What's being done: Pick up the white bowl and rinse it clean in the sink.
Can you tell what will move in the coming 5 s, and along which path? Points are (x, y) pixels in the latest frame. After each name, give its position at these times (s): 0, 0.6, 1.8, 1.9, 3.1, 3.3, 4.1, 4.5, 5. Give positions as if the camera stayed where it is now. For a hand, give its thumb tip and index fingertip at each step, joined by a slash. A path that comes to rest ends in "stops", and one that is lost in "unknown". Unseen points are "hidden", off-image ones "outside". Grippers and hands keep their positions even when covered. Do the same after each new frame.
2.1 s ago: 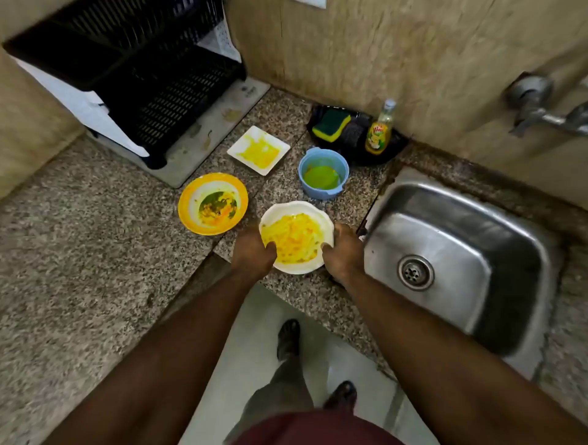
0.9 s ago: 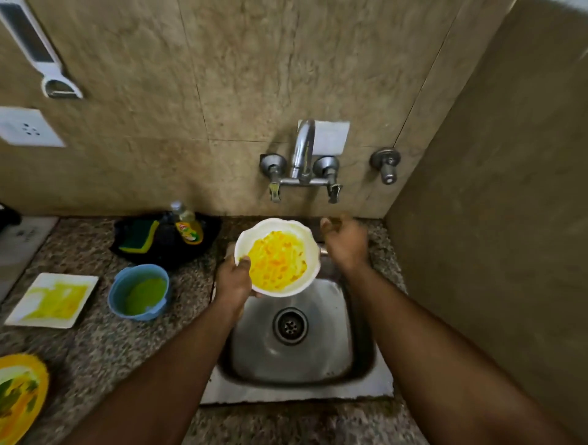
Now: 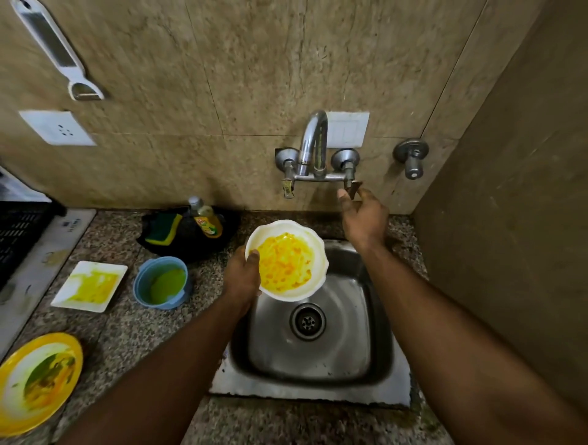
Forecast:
white scalloped bowl: (287, 261) (296, 248) (276, 241) (275, 242) (290, 268) (287, 267) (289, 265) (293, 268) (291, 270)
left hand: (256, 248)/(260, 247) (264, 242)/(266, 241) (248, 236)/(248, 234) (243, 240)/(244, 236) (254, 271)/(257, 257) (251, 267)/(261, 253) (268, 258)/(261, 250) (270, 245)/(269, 251) (272, 236)/(265, 263)
right hand: (346, 187)/(352, 193) (352, 180)/(353, 193) (314, 270)/(295, 241) (309, 284)/(292, 245) (307, 248)/(308, 241) (303, 237)/(312, 248) (301, 241)/(305, 240) (297, 239)/(308, 243) (293, 238)/(308, 235)

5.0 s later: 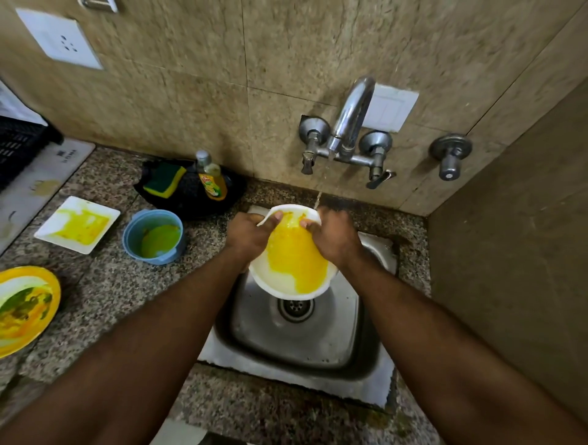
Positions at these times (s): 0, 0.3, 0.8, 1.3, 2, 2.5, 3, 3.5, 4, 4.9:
white scalloped bowl: (293, 251) (293, 258) (296, 257) (303, 239) (301, 253) (308, 252) (300, 240) (302, 253) (306, 241) (325, 233)
left hand: (280, 212)/(267, 238) (275, 238)/(271, 235) (284, 231)/(279, 231) (289, 214)/(285, 211) (291, 220)/(291, 215) (303, 214)/(300, 218) (310, 218)/(287, 203) (319, 216)/(317, 213) (322, 216)/(294, 205) (306, 218)/(303, 213)
right hand: (302, 218)/(318, 217) (306, 230)/(315, 228) (305, 213)/(321, 236) (308, 205)/(328, 214) (314, 219)/(322, 231) (310, 207)/(326, 227) (325, 219)/(325, 217) (331, 227)/(334, 222) (337, 220)/(340, 218) (362, 216)/(366, 213)

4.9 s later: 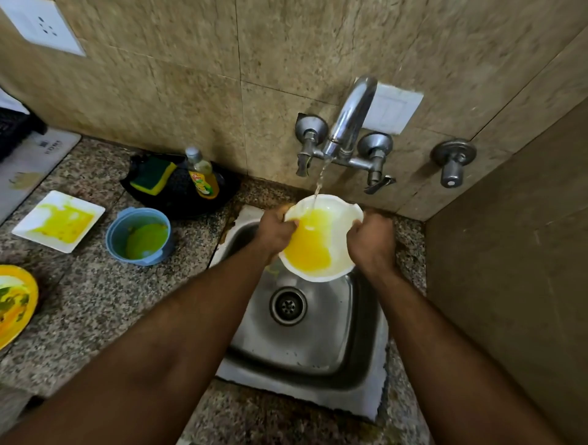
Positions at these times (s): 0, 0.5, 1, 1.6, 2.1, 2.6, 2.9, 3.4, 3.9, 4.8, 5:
white scalloped bowl: (320, 238) (306, 243) (319, 256) (308, 259) (315, 254) (327, 254) (309, 239) (288, 229) (281, 225) (303, 251) (308, 244)
left hand: (300, 222)/(297, 216) (286, 226)/(286, 218) (305, 231)/(305, 229) (307, 222)/(296, 235) (300, 210)/(302, 213) (305, 225)/(305, 234) (286, 229)/(283, 217) (264, 219)/(262, 211) (255, 219)/(253, 214) (285, 255)/(267, 234) (321, 265)/(305, 238)
right hand: (359, 222)/(363, 219) (333, 242)/(342, 208) (320, 234)/(316, 199) (318, 223)/(323, 219) (342, 223)/(346, 220) (358, 232)/(362, 231) (323, 234)/(338, 235) (276, 255)/(285, 238) (259, 255)/(265, 233) (326, 244)/(330, 241) (337, 237)/(339, 236)

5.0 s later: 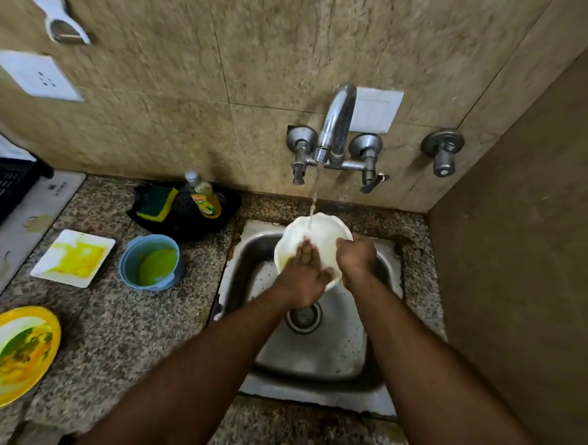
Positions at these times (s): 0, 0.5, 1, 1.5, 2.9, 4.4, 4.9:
white scalloped bowl: (313, 250) (326, 248) (317, 242) (320, 237) (305, 254) (321, 258) (303, 269)
left hand: (329, 269)/(310, 244) (332, 279)/(320, 277) (313, 263)/(300, 234) (305, 255)/(293, 265) (272, 243)/(269, 244) (303, 212)/(305, 227) (318, 207)/(300, 236)
right hand: (341, 240)/(343, 238) (355, 245)/(355, 239) (343, 252)/(345, 241) (339, 248)/(347, 235) (337, 246)/(329, 234) (351, 246)/(354, 233) (329, 245)/(326, 230)

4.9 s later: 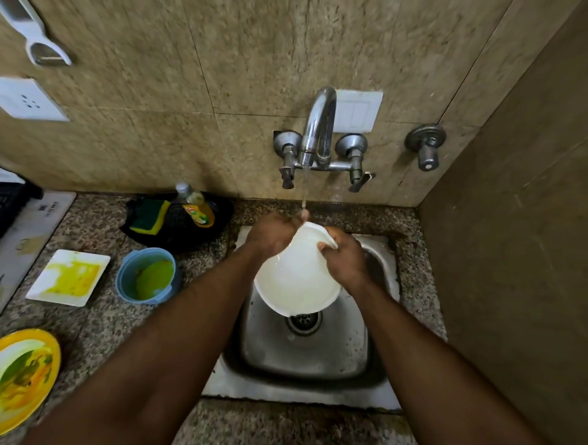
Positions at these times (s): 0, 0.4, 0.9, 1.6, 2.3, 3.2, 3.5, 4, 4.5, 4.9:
white scalloped bowl: (299, 271) (299, 269) (292, 234) (292, 240) (296, 250) (268, 257) (269, 252) (269, 246) (286, 265) (282, 260)
left hand: (309, 209)/(294, 238) (304, 233)/(292, 246) (262, 224)/(264, 227) (256, 223)/(268, 230) (291, 255)/(287, 244) (286, 253)/(280, 237) (276, 252)/(282, 230) (278, 251)/(280, 229) (292, 269)/(288, 244) (288, 265)/(291, 246)
right hand: (322, 246)/(319, 231) (302, 235)/(303, 233) (318, 242)/(324, 224) (284, 281)/(278, 257) (314, 251)/(306, 224) (278, 234)/(283, 217) (272, 233)/(273, 214) (269, 233)/(282, 210) (299, 215)/(292, 219) (282, 222)/(281, 210)

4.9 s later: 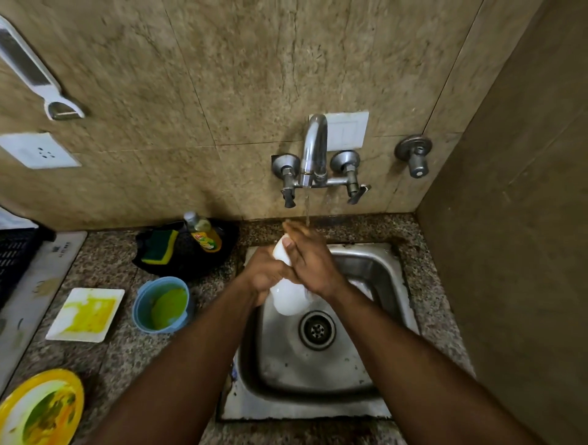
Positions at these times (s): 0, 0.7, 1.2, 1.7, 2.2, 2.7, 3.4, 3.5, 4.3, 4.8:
white scalloped bowl: (292, 276) (294, 264) (295, 275) (304, 275) (293, 260) (299, 262) (305, 273) (307, 269) (318, 264) (310, 258)
left hand: (298, 281)/(299, 262) (303, 284)/(300, 259) (304, 274)/(303, 257) (310, 280)/(308, 260) (306, 249)/(298, 236) (290, 241)/(285, 243) (281, 231)/(283, 245) (282, 226)/(287, 238) (331, 263)/(321, 227) (313, 234)/(303, 230)
right hand: (288, 240)/(285, 228) (310, 219)/(299, 229) (282, 240)/(291, 232) (317, 222)/(313, 236) (288, 215)/(296, 230) (302, 209)/(306, 234) (319, 247)/(315, 247) (318, 241)/(316, 244) (323, 233)/(321, 235) (310, 246)/(302, 232)

